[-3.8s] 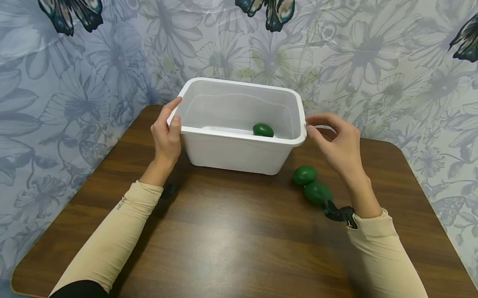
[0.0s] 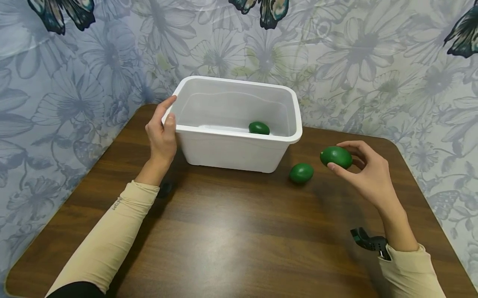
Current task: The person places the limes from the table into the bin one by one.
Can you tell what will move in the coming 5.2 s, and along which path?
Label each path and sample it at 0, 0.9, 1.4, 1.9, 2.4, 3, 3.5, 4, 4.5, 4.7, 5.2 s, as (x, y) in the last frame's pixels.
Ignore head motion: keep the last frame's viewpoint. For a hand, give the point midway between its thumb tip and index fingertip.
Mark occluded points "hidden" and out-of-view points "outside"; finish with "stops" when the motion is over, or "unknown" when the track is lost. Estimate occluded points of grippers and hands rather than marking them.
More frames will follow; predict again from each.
green lime: (336, 158) (313, 119) (294, 117) hidden hidden hidden hidden hidden hidden hidden hidden
green lime: (302, 173) (302, 173) (302, 173) (302, 173) (302, 173) (302, 173) (302, 173) (302, 173) (306, 168) (312, 162) (326, 139)
right hand: (328, 156) (306, 117) (286, 115) (288, 118) (304, 128) (309, 140) (302, 157) (294, 174) (296, 168) (302, 161) (317, 138)

